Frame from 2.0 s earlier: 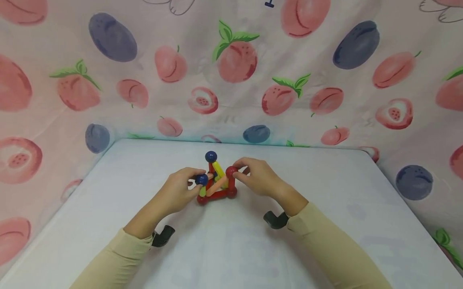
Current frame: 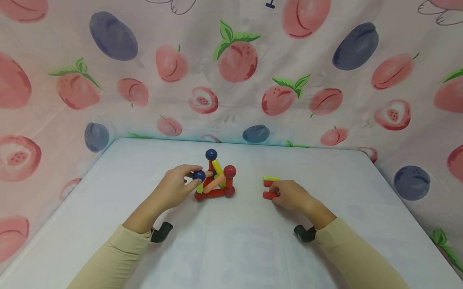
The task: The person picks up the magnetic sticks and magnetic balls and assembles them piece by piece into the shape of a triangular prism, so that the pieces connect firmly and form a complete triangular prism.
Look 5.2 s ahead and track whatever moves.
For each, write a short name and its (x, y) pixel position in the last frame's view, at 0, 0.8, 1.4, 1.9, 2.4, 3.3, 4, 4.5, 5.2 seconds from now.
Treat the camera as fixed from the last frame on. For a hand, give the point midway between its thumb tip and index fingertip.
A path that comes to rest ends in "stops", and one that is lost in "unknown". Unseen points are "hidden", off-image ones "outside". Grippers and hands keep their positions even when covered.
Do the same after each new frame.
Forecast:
magnetic stick-and-ball prism frame: (214, 179) (214, 179) (213, 180) (213, 181) (212, 181) (214, 180) (213, 188) (218, 189) (212, 181)
short red magnetic stick: (270, 195) (230, 169) (216, 170) (214, 173) (213, 173) (214, 174) (207, 180) (209, 184) (203, 167)
left hand: (203, 175) (204, 175) (204, 175) (203, 175) (202, 174) (202, 174) (197, 169) (220, 191) (199, 180)
right hand: (272, 196) (230, 171) (217, 172) (216, 175) (216, 176) (228, 173) (223, 191) (230, 168) (230, 174)

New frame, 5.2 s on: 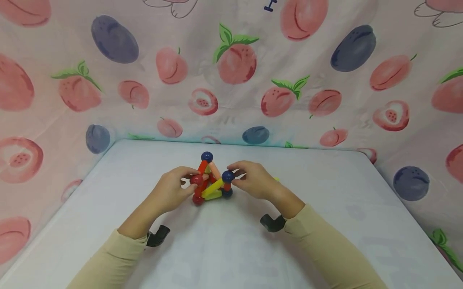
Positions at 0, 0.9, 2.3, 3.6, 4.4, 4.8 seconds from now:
short red magnetic stick: hidden hidden (272, 185) (241, 169) (216, 176) (214, 178)
right hand: (230, 175) (231, 180) (272, 185) (240, 171) (216, 177) (214, 180)

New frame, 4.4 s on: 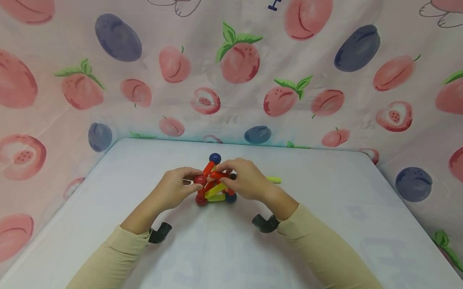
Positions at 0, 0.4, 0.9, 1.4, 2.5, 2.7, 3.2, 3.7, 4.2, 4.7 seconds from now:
short red magnetic stick: (208, 168) (209, 167) (208, 169) (207, 168) (212, 167) (216, 169) (215, 169) (220, 168) (227, 167) (227, 167)
short red magnetic stick: (219, 175) (217, 177) (216, 179) (215, 179) (211, 179) (208, 181) (210, 185) (208, 173) (212, 168) (212, 168)
left hand: (204, 181) (204, 181) (203, 181) (202, 180) (198, 173) (197, 171) (213, 189) (214, 189) (207, 180) (207, 181)
right hand: (219, 176) (216, 179) (216, 181) (216, 182) (226, 187) (224, 191) (236, 166) (235, 169) (237, 177) (247, 172)

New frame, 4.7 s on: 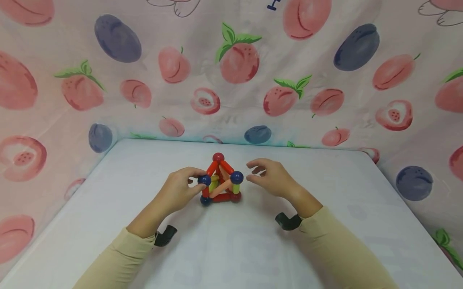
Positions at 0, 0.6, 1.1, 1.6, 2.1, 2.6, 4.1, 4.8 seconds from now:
short yellow-green magnetic stick: (273, 179) (273, 179) (272, 181) (266, 177) (236, 168) (224, 174) (220, 179) (224, 180)
right hand: (247, 172) (272, 177) (273, 182) (267, 177) (236, 169) (224, 176) (221, 181) (238, 180)

